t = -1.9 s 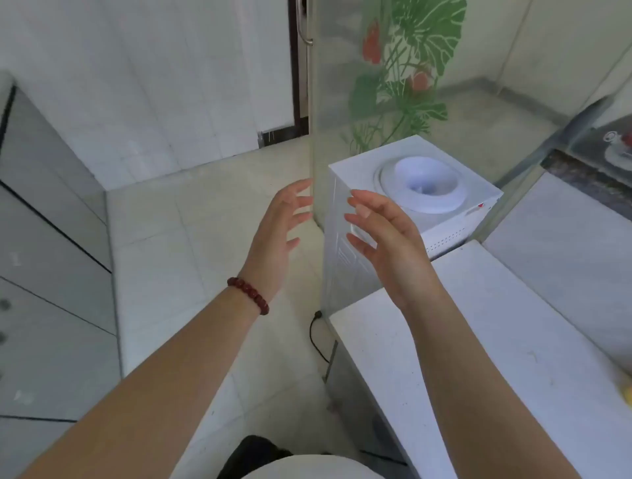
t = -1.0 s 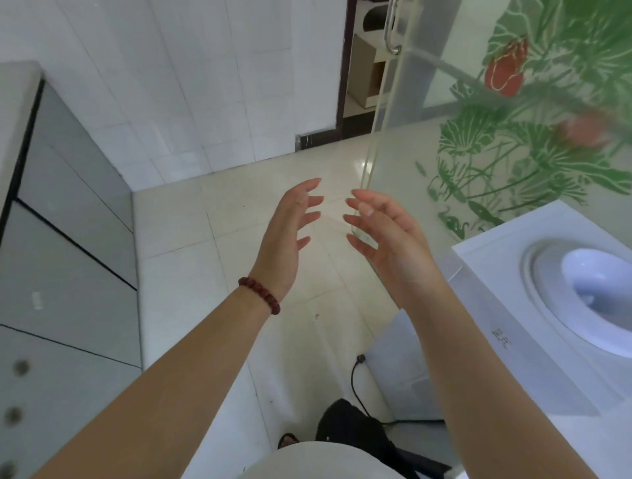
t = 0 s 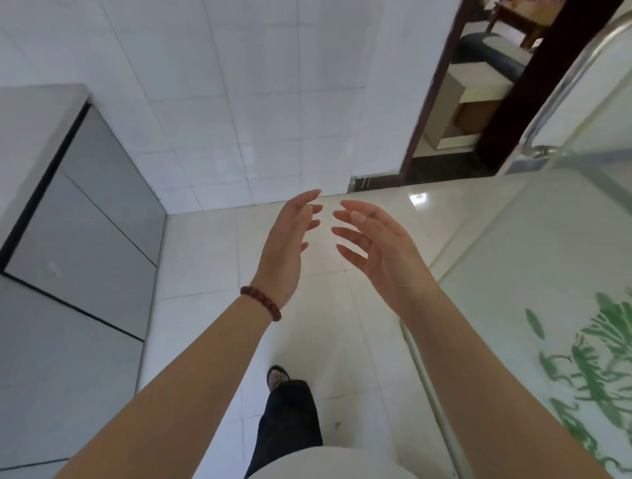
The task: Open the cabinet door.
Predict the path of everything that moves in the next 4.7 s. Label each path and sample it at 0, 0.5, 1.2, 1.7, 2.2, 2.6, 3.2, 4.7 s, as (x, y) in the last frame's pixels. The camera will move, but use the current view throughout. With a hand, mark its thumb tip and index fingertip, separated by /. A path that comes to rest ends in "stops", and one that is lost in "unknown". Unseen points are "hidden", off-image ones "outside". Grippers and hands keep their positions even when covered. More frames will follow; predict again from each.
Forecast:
left hand: (311, 203)/(327, 190) (234, 93)/(249, 92) (204, 36)/(214, 40) (141, 18)/(152, 24) (76, 17)/(84, 21) (47, 30)/(48, 35) (65, 94)/(66, 98) (60, 155)/(61, 156)
right hand: (348, 213)/(338, 204) (266, 100)/(262, 98) (229, 39)/(224, 39) (164, 21)/(159, 24) (99, 18)/(94, 21) (60, 25)/(55, 29) (76, 87)/(72, 91) (68, 145)/(64, 151)

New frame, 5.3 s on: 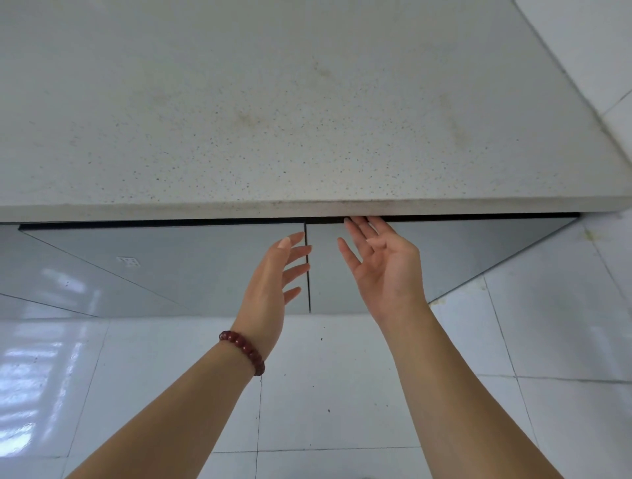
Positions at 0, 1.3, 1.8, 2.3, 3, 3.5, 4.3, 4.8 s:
grey cabinet door with black frame: (423, 255) (442, 305) (464, 331) (490, 346) (547, 372) (549, 370) (530, 306) (530, 306)
left hand: (282, 240)/(306, 231) (328, 368)/(346, 316) outside/(456, 476) outside outside outside outside (424, 307)/(435, 297)
right hand: (364, 243)/(362, 210) (414, 366)/(402, 341) (491, 471)/(468, 428) outside outside outside outside (481, 334)/(466, 318)

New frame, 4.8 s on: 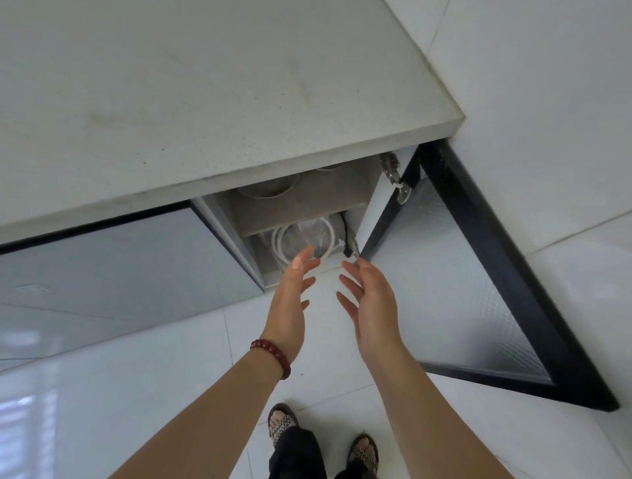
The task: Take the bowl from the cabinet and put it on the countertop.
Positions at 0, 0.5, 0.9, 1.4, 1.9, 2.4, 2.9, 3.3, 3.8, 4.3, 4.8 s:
left hand: (298, 255)/(316, 244) (281, 221)/(298, 214) (269, 213)/(284, 208) (259, 211)/(270, 201) (280, 186)/(292, 178) (329, 206)/(329, 182) (344, 199)/(345, 176) (344, 194)/(334, 175) (342, 198)/(336, 183) (338, 204)/(339, 193) (329, 193)/(341, 172)
right hand: (361, 265)/(353, 255) (324, 229)/(319, 222) (311, 215)/(306, 209) (305, 200)/(301, 196) (330, 185)/(323, 180) (356, 205)/(352, 199) (374, 229)/(369, 222) (375, 230)/(370, 223) (369, 230)/(365, 223) stops

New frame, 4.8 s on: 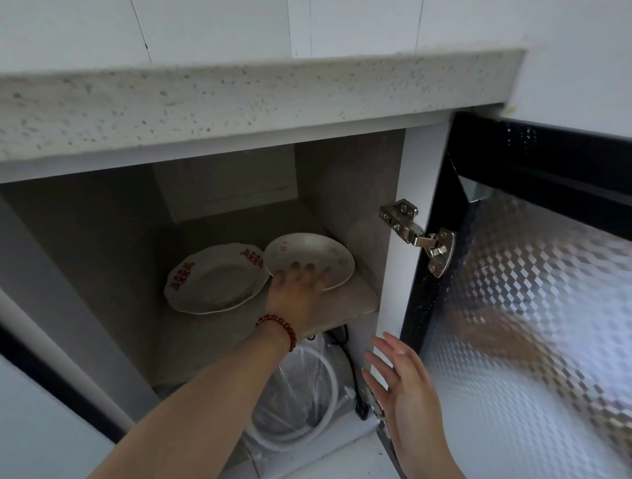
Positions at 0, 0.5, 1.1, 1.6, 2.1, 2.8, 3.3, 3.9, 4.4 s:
white bowl with pink flowers: (309, 261) (309, 262) (312, 268) (315, 273) (316, 275) (318, 282) (316, 292) (315, 306) (311, 321)
left hand: (313, 295)/(327, 262) (308, 317)/(320, 296) (316, 317)/(334, 287) (310, 319)/(340, 292) (252, 261)/(284, 261) (241, 273)/(279, 277) (229, 273)/(264, 280) (232, 269)/(263, 283) (210, 274)/(251, 285)
right hand: (392, 347)/(379, 335) (393, 352)/(380, 340) (380, 352)/(368, 340) (380, 353)/(369, 341) (365, 309)/(355, 297) (362, 292)/(354, 280) (364, 300)/(355, 285) (360, 299)/(353, 291) (373, 302)/(360, 299)

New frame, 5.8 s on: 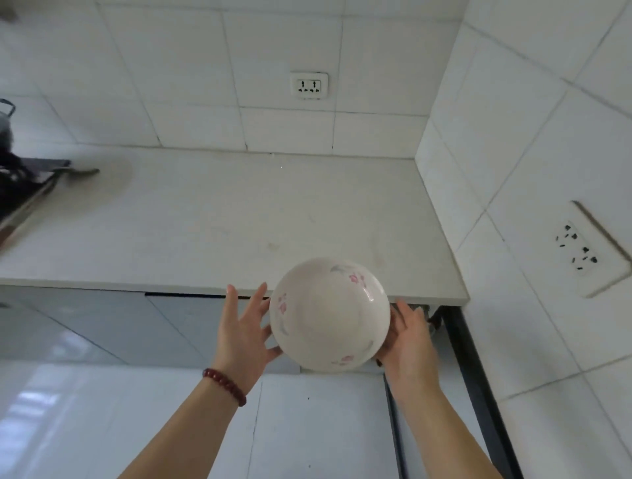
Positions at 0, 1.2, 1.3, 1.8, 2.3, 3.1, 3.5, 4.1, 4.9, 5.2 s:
white bowl with pink flowers: (330, 314) outside outside outside outside outside hidden hidden hidden hidden
left hand: (231, 284)/(270, 282) outside outside outside outside unknown
right hand: (407, 303)/(387, 291) outside outside outside outside outside outside unknown

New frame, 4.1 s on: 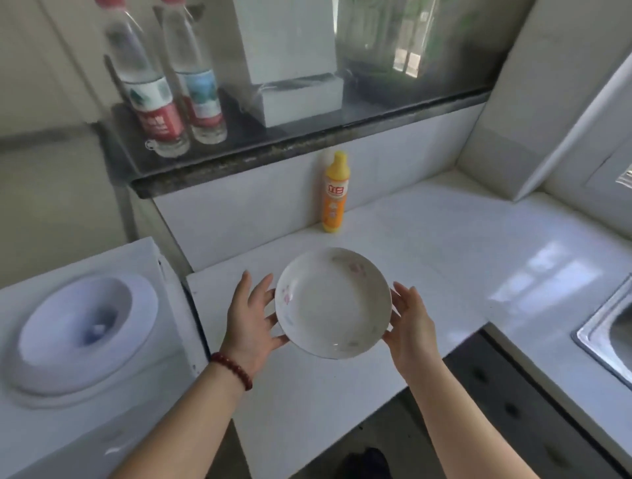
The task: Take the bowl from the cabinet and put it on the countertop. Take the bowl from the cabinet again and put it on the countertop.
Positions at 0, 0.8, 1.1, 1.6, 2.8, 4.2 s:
white bowl with pink flowers: (333, 302) (280, 264) (274, 265) (271, 266) (277, 253) hidden
left hand: (248, 272)/(275, 273) (215, 260)/(227, 270) (214, 265)/(226, 274) (211, 264)/(225, 273) (235, 240)/(233, 241) unknown
right hand: (410, 289)/(393, 284) (321, 233)/(313, 238) (314, 234)/(306, 239) (311, 237)/(305, 242) (293, 229)/(295, 223) outside

